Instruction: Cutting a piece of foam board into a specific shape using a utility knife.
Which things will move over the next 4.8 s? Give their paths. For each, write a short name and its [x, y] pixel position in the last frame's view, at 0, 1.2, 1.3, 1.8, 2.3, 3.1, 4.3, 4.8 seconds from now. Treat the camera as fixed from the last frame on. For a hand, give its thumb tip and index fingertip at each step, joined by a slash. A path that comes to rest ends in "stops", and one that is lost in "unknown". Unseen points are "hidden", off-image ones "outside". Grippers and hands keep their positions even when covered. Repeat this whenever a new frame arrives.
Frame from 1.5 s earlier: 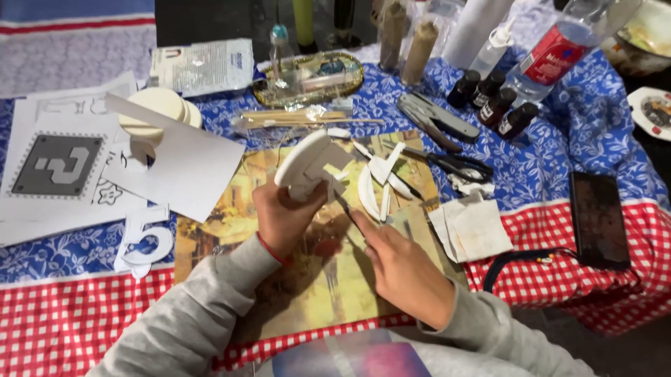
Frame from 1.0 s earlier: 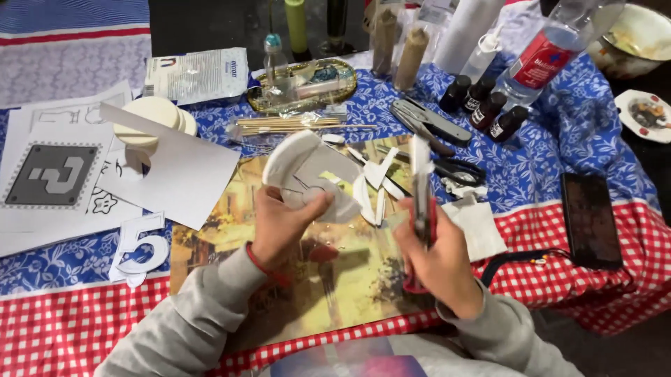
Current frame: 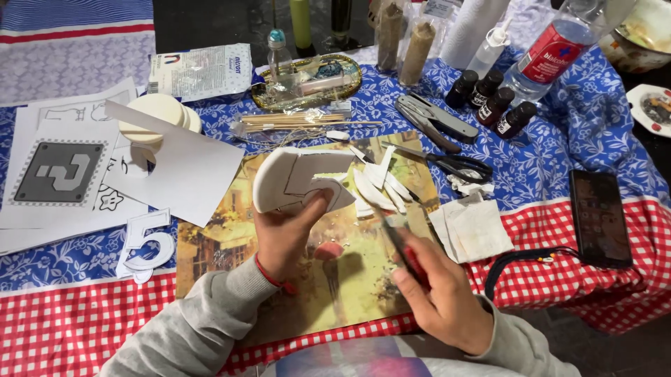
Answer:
white foam board piece with number 5 template: [302, 180] [317, 190] [318, 190] [314, 188] [312, 184] [312, 184] [314, 186] [317, 190]
red utility knife: [403, 249] [369, 223] [369, 224] [374, 228] [373, 228] [375, 232] [365, 231] [362, 232]
left hand: [323, 197]/[302, 164] [335, 209]/[328, 185] [338, 209]/[331, 189] [331, 206]/[323, 181] [331, 203]/[323, 178] [331, 204]/[322, 182] [332, 206]/[328, 188] [334, 207]/[327, 187]
right hand: [402, 267]/[404, 227] [380, 260]/[371, 214] [381, 261]/[371, 215] [379, 256]/[369, 205] [382, 260]/[372, 210] [383, 265]/[373, 214] [367, 258]/[359, 207] [364, 257]/[354, 210]

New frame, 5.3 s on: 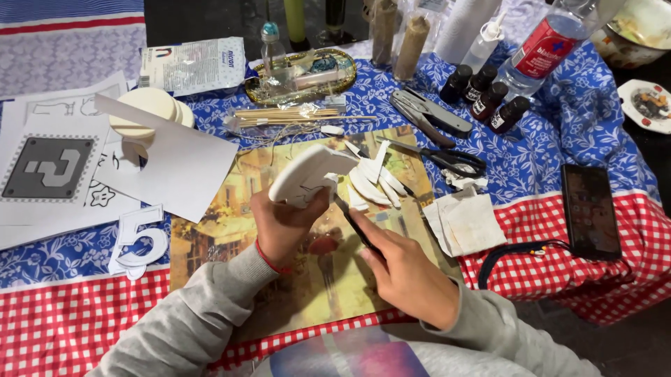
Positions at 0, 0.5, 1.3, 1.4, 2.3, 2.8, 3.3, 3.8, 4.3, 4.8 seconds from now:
white foam board piece with number 5 template: [311, 175] [303, 175] [339, 203] [333, 210] [312, 199] [313, 200] [316, 201] [318, 202] [317, 204] [307, 197]
red utility knife: [354, 221] [352, 230] [409, 185] [401, 189] [353, 221] [349, 220] [343, 215] [341, 213] [343, 217] [371, 216]
left hand: [327, 194]/[318, 173] [318, 187]/[309, 171] [261, 284]/[333, 177] [251, 286]/[318, 161] [314, 197]/[305, 188] [310, 195]/[304, 185] [311, 196]/[304, 186] [311, 196]/[304, 187] [311, 195]/[304, 187] [311, 196]/[296, 183]
right hand: [363, 256]/[350, 209] [358, 254]/[348, 209] [381, 207]/[390, 184] [374, 210]/[382, 187] [362, 247]/[354, 203] [359, 245]/[347, 205] [357, 243]/[344, 204] [352, 244]/[344, 205] [353, 242]/[343, 206] [378, 244]/[369, 205]

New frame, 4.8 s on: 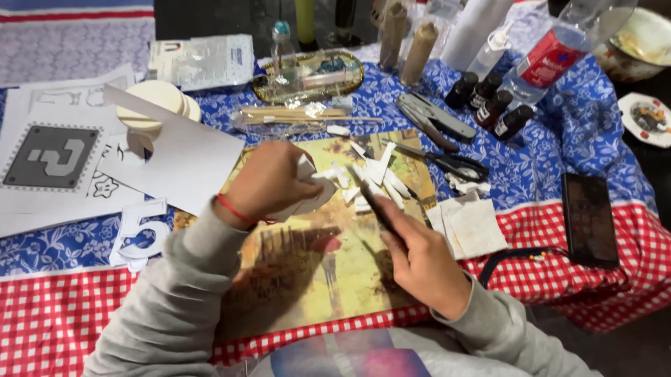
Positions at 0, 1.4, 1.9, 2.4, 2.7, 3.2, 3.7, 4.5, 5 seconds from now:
white foam board piece with number 5 template: [312, 188] [315, 184] [315, 183] [317, 182] [320, 178] [321, 177] [321, 179] [322, 183] [355, 189]
red utility knife: [377, 209] [345, 198] [348, 203] [365, 207] [362, 203] [363, 200] [360, 202] [393, 199] [412, 184]
left hand: [316, 188]/[302, 174] [319, 185]/[310, 176] [319, 186]/[308, 175] [323, 178]/[310, 169] [327, 175]/[318, 168] [325, 174]/[317, 163] [326, 175]/[316, 164] [335, 174]/[323, 166] [355, 218]/[353, 193]
right hand: [383, 237]/[376, 199] [360, 231]/[350, 189] [361, 232]/[350, 197] [372, 231]/[368, 192] [366, 222]/[364, 188] [368, 222]/[366, 189] [364, 226]/[361, 190] [383, 210]/[400, 172] [383, 194]/[390, 186]

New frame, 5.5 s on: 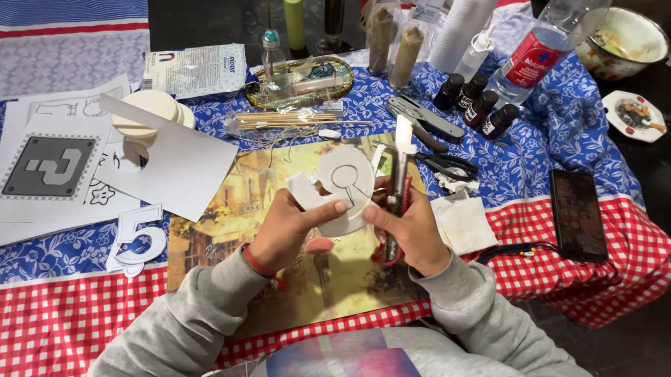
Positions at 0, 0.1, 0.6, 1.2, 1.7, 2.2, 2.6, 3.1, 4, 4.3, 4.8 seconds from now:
white foam board piece with number 5 template: [338, 188] [335, 189] [340, 194] [332, 212] [329, 214] [330, 211] [339, 216] [324, 207] [316, 194] stops
red utility knife: [397, 191] [398, 190] [397, 192] [391, 194] [389, 195] [416, 182] [394, 197] [383, 197] [347, 192] [355, 196] [361, 193]
thick white foam offcut: hidden hidden hidden hidden [364, 224] [370, 205] [367, 201] [363, 195] [363, 195] hidden hidden
left hand: [342, 207]/[345, 193] [339, 205]/[345, 187] [333, 212]/[340, 199] [340, 221]/[343, 208] [337, 221]/[344, 207] [339, 217]/[340, 194] [349, 230]/[346, 200] [324, 209]/[321, 192] [318, 200]/[308, 186] stops
right hand: [362, 214]/[366, 203] [369, 205]/[371, 188] [371, 209]/[370, 188] [363, 218]/[362, 200] [368, 214]/[362, 198] [386, 196]/[392, 182] [364, 220]/[365, 202] [389, 209]/[379, 198] [361, 219]/[347, 190] [365, 202]/[356, 189] [366, 198]/[364, 185]

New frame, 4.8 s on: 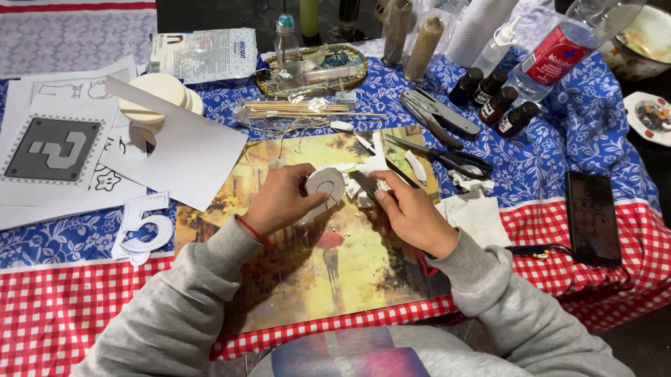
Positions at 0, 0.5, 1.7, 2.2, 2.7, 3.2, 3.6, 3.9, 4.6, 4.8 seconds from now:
white foam board piece with number 5 template: [324, 192] [328, 196] [325, 206] [325, 206] [324, 206] [324, 204] [324, 204] [325, 206] [330, 197] [331, 197]
red utility knife: [371, 190] [368, 188] [443, 215] [443, 216] [442, 218] [444, 216] [444, 220] [443, 222] [355, 187] [354, 188]
right hand: [376, 195]/[374, 182] [376, 201]/[380, 194] [360, 204]/[359, 200] [360, 205]/[359, 200] [358, 203]/[357, 197] [357, 204]/[357, 197] [356, 204]/[357, 198] [356, 205]/[356, 199] [365, 203]/[369, 198] [365, 199]/[368, 197]

